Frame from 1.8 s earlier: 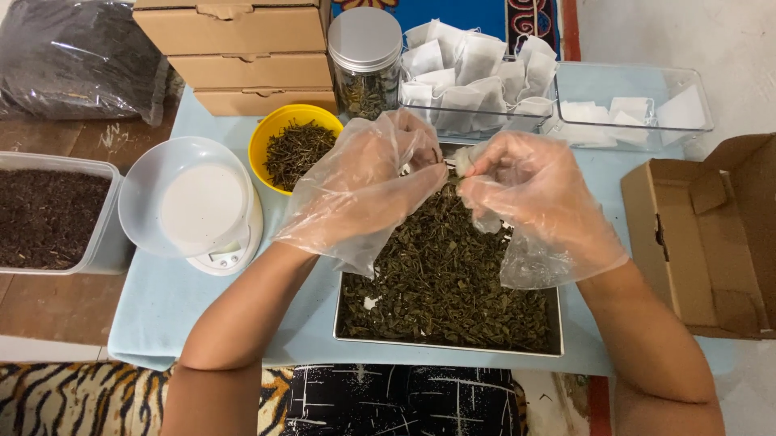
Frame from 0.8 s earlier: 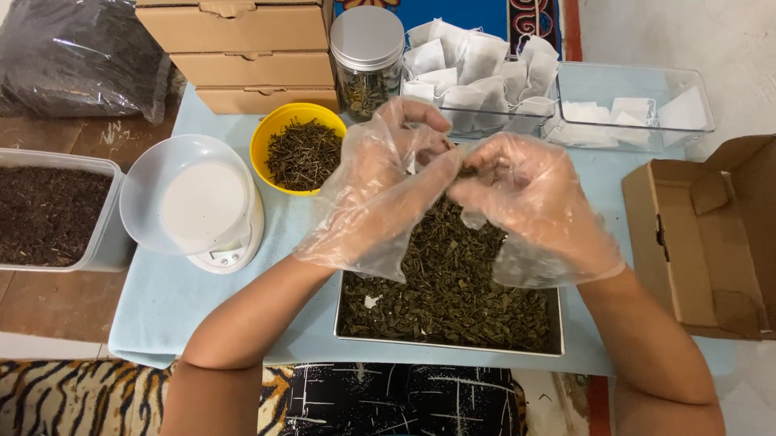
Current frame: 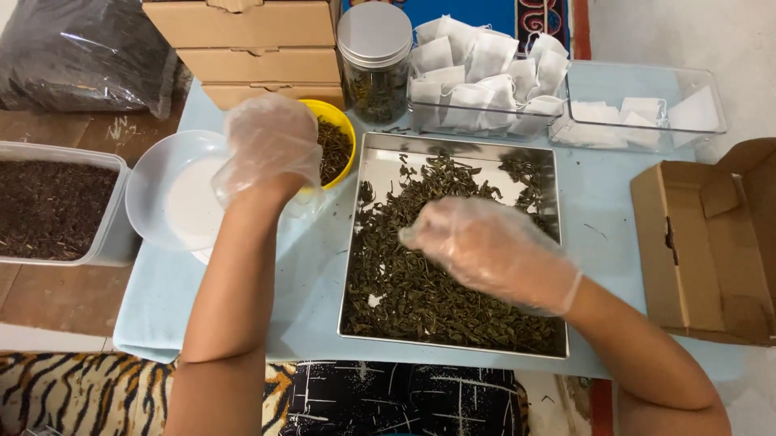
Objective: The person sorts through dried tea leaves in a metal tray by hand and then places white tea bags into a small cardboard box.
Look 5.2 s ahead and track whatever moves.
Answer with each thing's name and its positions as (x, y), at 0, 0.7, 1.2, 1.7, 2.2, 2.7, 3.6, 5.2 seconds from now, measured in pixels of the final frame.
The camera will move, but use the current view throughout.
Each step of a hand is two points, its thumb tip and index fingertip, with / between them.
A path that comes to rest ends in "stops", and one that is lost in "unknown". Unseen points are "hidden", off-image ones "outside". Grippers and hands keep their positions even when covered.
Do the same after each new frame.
dried tea leaf stem: hidden (436, 207) (445, 207) (462, 188) (462, 172) hidden hidden hidden
left hand: (287, 142)/(286, 137) (347, 141)/(346, 153) (387, 178)/(383, 172) (438, 212)/(432, 186) (460, 188)/(459, 163) (304, 146)/(275, 137) (393, 201)/(350, 137) (430, 180)/(427, 174)
right hand: (447, 229)/(414, 226) (448, 214)/(451, 217) (459, 210)/(459, 211) (461, 197)/(463, 194) (472, 186)/(469, 173) (466, 221)/(438, 221) (490, 225)/(495, 235) (532, 165)/(523, 169)

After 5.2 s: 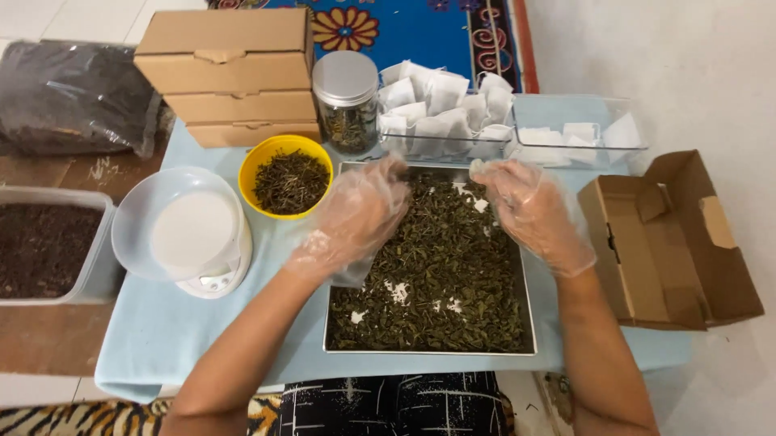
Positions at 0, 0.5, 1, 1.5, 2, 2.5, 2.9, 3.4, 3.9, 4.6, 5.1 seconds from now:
open cardboard box: (664, 246) (686, 233) (658, 203) (412, 165) (407, 169) (384, 164) (355, 144) (386, 166) (393, 168) (399, 151) (397, 145)
white tea bag: hidden hidden hidden hidden hidden hidden hidden (495, 86) (498, 68) (385, 208) (356, 210)
white tea bag: hidden hidden hidden hidden hidden hidden hidden hidden (506, 61) (399, 201) (375, 203)
left hand: (397, 198)/(394, 193) (399, 203)/(399, 188) (386, 195)/(391, 180) (363, 182)/(343, 142) (332, 174)/(325, 158) (310, 177)/(296, 160) (286, 172)/(256, 179) (313, 178)/(319, 158) (310, 168)/(302, 175) (326, 177)/(333, 151) (334, 168)/(350, 157)
right hand: (480, 178)/(474, 182) (579, 217)/(617, 214) (586, 231)/(601, 234) (427, 218)/(431, 220) (549, 134)/(525, 98) (481, 124)/(467, 99) (514, 75)/(506, 62) (498, 92)/(492, 81) (523, 65)/(518, 51) (397, 169)/(383, 172) (370, 197)/(374, 177)

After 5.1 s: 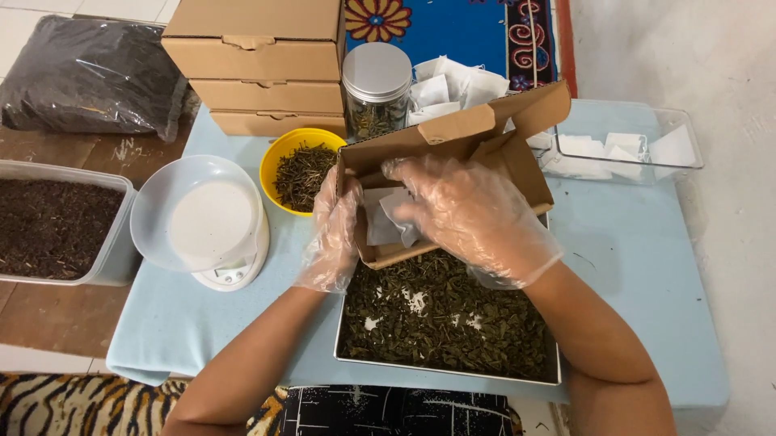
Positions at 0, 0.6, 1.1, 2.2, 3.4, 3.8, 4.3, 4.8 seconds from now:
open cardboard box: (443, 163) (443, 168) (452, 174) (382, 137) (453, 171) (439, 175) (419, 168) (391, 150)
white tea bag: (383, 218) (381, 213) (380, 234) (337, 198) (378, 235) (374, 227) (357, 216) (340, 205)
white tea bag: (404, 213) (418, 202) hidden (370, 185) hidden (408, 216) (389, 204) (373, 193)
white tea bag: hidden hidden hidden hidden (392, 224) (453, 196) (424, 186) (407, 174)
left hand: (367, 177)/(384, 165) (357, 176)/(374, 161) (359, 185)/(379, 160) (298, 153)/(299, 167) (355, 188)/(371, 168) (346, 184)/(357, 173) (333, 169)/(338, 153) (316, 188)/(306, 151)
right hand: (400, 207)/(405, 185) (433, 198)/(447, 184) (387, 225)/(373, 208) (549, 133)/(549, 116) (396, 205)/(385, 201) (467, 168)/(455, 157) (544, 103)/(528, 126) (516, 135)/(519, 109)

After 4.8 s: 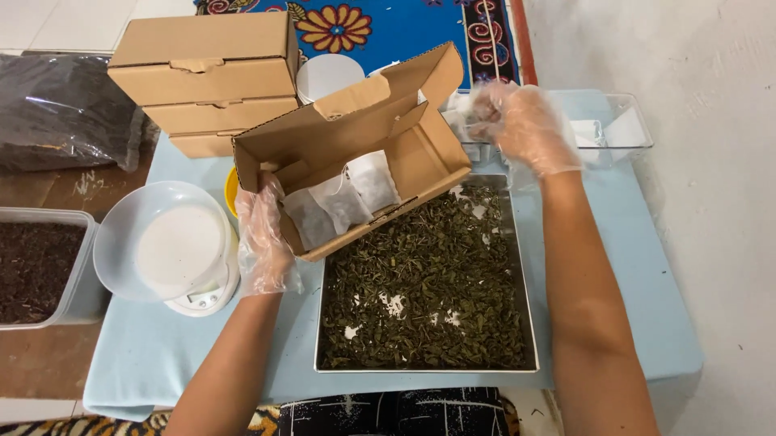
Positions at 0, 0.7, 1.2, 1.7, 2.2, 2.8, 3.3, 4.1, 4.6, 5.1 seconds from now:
open cardboard box: (354, 160) (374, 170) (386, 175) (353, 157) (355, 159) (364, 160) (372, 165) (371, 164) (321, 138) (349, 151)
white tea bag: (308, 219) (319, 225) (327, 229) (305, 217) (306, 217) (315, 220) (317, 225) (317, 222) (287, 207) (303, 217)
white tea bag: (341, 203) (352, 212) (360, 216) (338, 202) (338, 201) (346, 205) (348, 209) (348, 206) (316, 188) (334, 199)
white tea bag: (372, 182) (384, 192) (393, 197) (368, 179) (368, 179) (376, 183) (374, 187) (376, 186) (344, 164) (364, 177)
white tea bag: (467, 115) (529, 79) (428, 186) (404, 164) (404, 165) (410, 167) (405, 174) (408, 174) (374, 145) (396, 162)
white tea bag: hidden hidden hidden hidden (459, 122) (449, 137) (427, 156) (432, 157) (398, 123) (419, 143)
left hand: (283, 204)/(268, 169) (284, 178)/(296, 180) (292, 189)/(306, 180) (267, 174)/(281, 166) (271, 174)/(285, 166) (274, 199)/(282, 177) (296, 196)/(295, 182) (280, 190)/(294, 177) (232, 185)/(232, 177) (261, 181)/(264, 164)
right hand: (473, 135)/(473, 110) (531, 79)/(547, 54) (433, 172)/(416, 168) (495, 108)/(492, 107) (455, 127)/(455, 119) (463, 120)/(461, 123) (438, 134)/(434, 145) (447, 137)/(440, 136) (458, 103)/(462, 81) (454, 120)/(452, 118)

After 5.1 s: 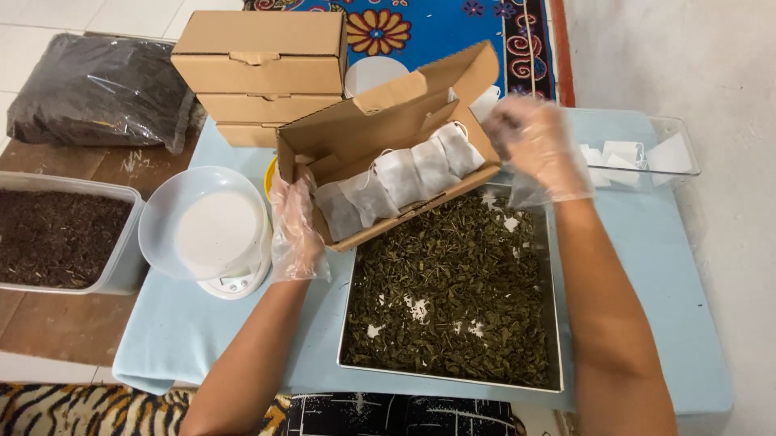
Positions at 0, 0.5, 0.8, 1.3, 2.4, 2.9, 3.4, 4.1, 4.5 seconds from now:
open cardboard box: (388, 151) (422, 167) (433, 179) (448, 188) (351, 129) (367, 139) (398, 155) (427, 179) (396, 156)
white tea bag: (337, 212) (360, 224) (368, 239) hidden hidden hidden hidden hidden hidden
white tea bag: (369, 197) (392, 210) hidden hidden (351, 178) (361, 183) (378, 197) hidden hidden
white tea bag: (400, 178) (423, 193) hidden hidden (377, 157) (387, 165) (405, 180) stops
white tea bag: (433, 166) (454, 181) (461, 186) (470, 193) (406, 141) (419, 150) (437, 167) stops
white tea bag: (458, 149) (479, 164) (486, 174) (497, 189) (432, 119) (446, 130) (464, 149) (485, 165) (465, 148)
white tea bag: (487, 107) (530, 133) (393, 211) (379, 233) (319, 194) (327, 200) (344, 211) (367, 229) (340, 211)
white tea bag: hidden hidden hidden hidden hidden (490, 113) (558, 60) (403, 210) (379, 197)
left hand: (301, 173)/(305, 157) (330, 184)/(340, 175) (334, 192)/(352, 177) (351, 206)/(362, 182) (274, 170)/(276, 163) (271, 182)/(277, 163) (303, 173)/(309, 151) (337, 195)/(345, 171) (300, 182)/(300, 166)
right hand: (494, 129)/(493, 127) (552, 118)/(567, 115) (404, 196)/(404, 190) (392, 226)/(378, 199) (472, 127)/(486, 95) (487, 132)/(495, 112) (590, 57)/(595, 64) (418, 191)/(412, 190) (484, 124)/(481, 125)

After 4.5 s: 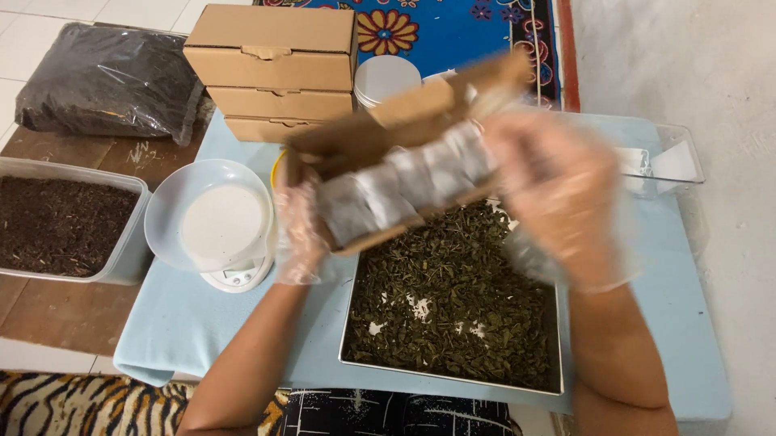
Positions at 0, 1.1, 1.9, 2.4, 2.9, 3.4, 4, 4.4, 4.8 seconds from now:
open cardboard box: (403, 155) (392, 147) (400, 153) (353, 125) (386, 146) (409, 167) (361, 130) (372, 139) (379, 144)
white tea bag: (444, 165) (441, 162) (452, 166) (420, 134) (440, 158) hidden hidden hidden hidden
white tea bag: (472, 149) (468, 143) (475, 148) (442, 116) (462, 142) (459, 133) (454, 121) (458, 131) (462, 137)
white tea bag: (346, 208) (342, 207) (345, 209) (317, 193) (338, 205) (355, 217) (322, 198) (329, 200) (333, 202)
white tea bag: (384, 195) (381, 191) (381, 196) (353, 174) (372, 190) (390, 205) (357, 180) (365, 184) (367, 188)
white tea bag: hidden (555, 105) (417, 178) (387, 152) (407, 173) (423, 192) (389, 162) (396, 167) (399, 171)
white tea bag: hidden hidden hidden (516, 133) (574, 78) (462, 179) (423, 138) (430, 147) (434, 153)
left hand: (307, 178)/(307, 162) (297, 178)/(298, 158) (305, 167)/(311, 164) (282, 185)/(284, 170) (304, 191)/(291, 162) (320, 173)/(319, 157) (309, 162)/(298, 138) (300, 164)/(296, 145) (289, 175)/(292, 156)
right hand: (495, 124)/(492, 125) (574, 84)/(574, 81) (501, 114)/(495, 114) (517, 147)/(529, 129) (601, 79)/(614, 71) (483, 159)/(471, 157) (557, 111)/(556, 112) (521, 146)/(539, 121) (535, 134)/(539, 132)

